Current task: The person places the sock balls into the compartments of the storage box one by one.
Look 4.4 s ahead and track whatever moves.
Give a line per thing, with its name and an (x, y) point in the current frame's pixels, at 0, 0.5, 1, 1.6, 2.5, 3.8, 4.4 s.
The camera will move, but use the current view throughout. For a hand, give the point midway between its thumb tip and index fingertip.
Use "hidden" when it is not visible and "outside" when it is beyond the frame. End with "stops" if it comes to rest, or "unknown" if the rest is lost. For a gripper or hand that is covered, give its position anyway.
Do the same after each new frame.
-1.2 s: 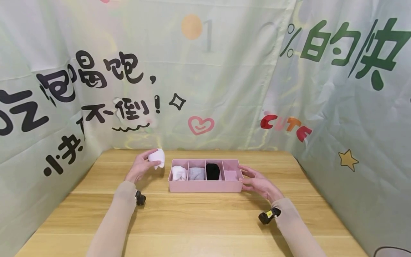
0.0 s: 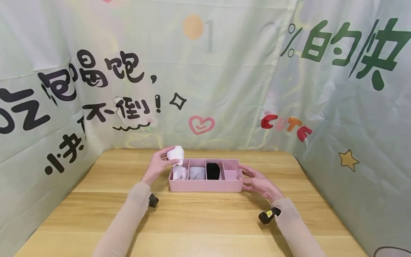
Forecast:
white sock ball: (176, 155) (187, 157) (196, 158) (206, 161) (218, 164) (232, 169) (231, 172)
left hand: (180, 154) (191, 158) (199, 159) (210, 161) (222, 163) (236, 168) (234, 168)

